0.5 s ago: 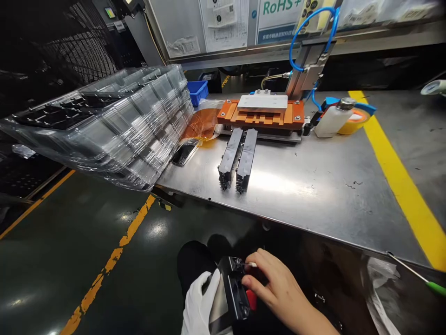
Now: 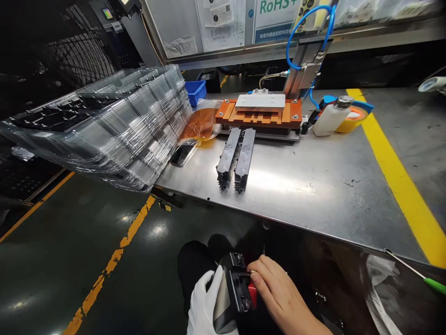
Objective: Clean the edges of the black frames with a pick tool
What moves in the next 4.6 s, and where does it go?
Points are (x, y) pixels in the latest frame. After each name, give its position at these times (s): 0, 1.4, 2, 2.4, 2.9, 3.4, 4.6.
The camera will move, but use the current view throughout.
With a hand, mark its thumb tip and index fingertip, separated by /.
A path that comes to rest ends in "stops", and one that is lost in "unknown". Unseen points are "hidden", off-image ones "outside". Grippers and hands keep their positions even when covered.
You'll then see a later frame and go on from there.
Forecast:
black plastic frame with silver panel: (231, 291) (221, 280) (224, 285) (217, 276) (201, 281) (202, 280) (209, 282)
metal pick tool with blade: (247, 273) (247, 275) (254, 285) (249, 270) (252, 296) (254, 269) (255, 276)
left hand: (222, 305)/(216, 269) (213, 296)/(209, 265) (214, 300)/(210, 267) (203, 292)/(209, 259) (196, 279)/(218, 254) (200, 279)/(219, 253) (199, 291)/(222, 266)
right hand: (251, 273)/(248, 284) (250, 285)/(245, 296) (246, 301)/(257, 302) (253, 274)/(250, 290) (243, 281)/(241, 298) (258, 271)/(247, 260) (257, 279)/(246, 270)

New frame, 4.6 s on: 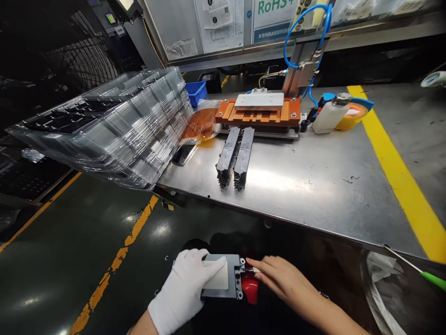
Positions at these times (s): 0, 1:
metal pick tool with blade: (254, 271) (255, 285)
left hand: (200, 284)/(222, 261) (198, 274)/(220, 249)
right hand: (256, 273)/(245, 265) (245, 276)/(247, 296)

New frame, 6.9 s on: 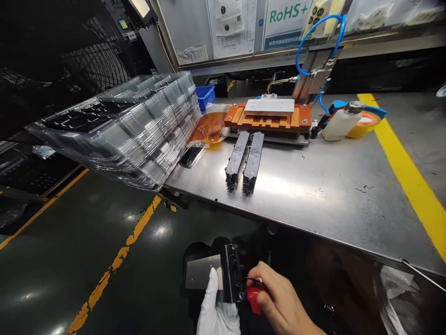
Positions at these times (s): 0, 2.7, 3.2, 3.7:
metal pick tool with blade: (254, 280) (252, 286) (244, 291) (246, 261)
right hand: (258, 291)/(249, 290) (248, 277)/(240, 292) (237, 278)/(236, 303) (250, 267)/(242, 267)

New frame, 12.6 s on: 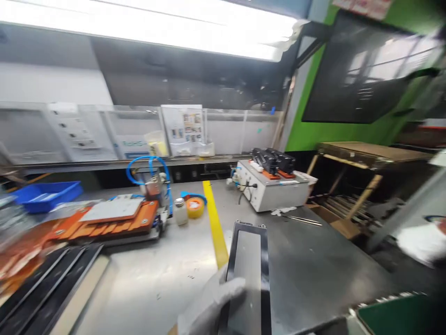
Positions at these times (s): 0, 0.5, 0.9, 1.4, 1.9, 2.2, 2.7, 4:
black plastic frame with silver panel: (247, 279) outside hidden hidden hidden hidden hidden hidden

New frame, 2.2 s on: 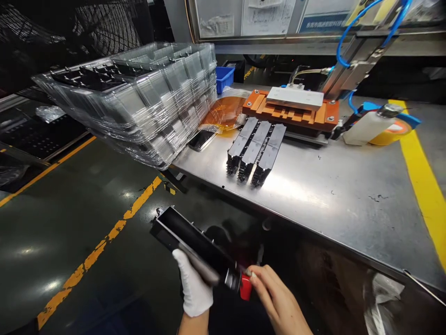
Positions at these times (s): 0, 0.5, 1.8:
black plastic frame with silver panel: (196, 247) (209, 247) (227, 272)
metal pick tool with blade: (248, 274) (247, 292) (243, 272)
left hand: (173, 246)/(196, 238) (192, 232)/(212, 235) (211, 246)/(225, 249)
right hand: (256, 275)/(248, 272) (253, 298)/(242, 290) (248, 276)/(239, 276)

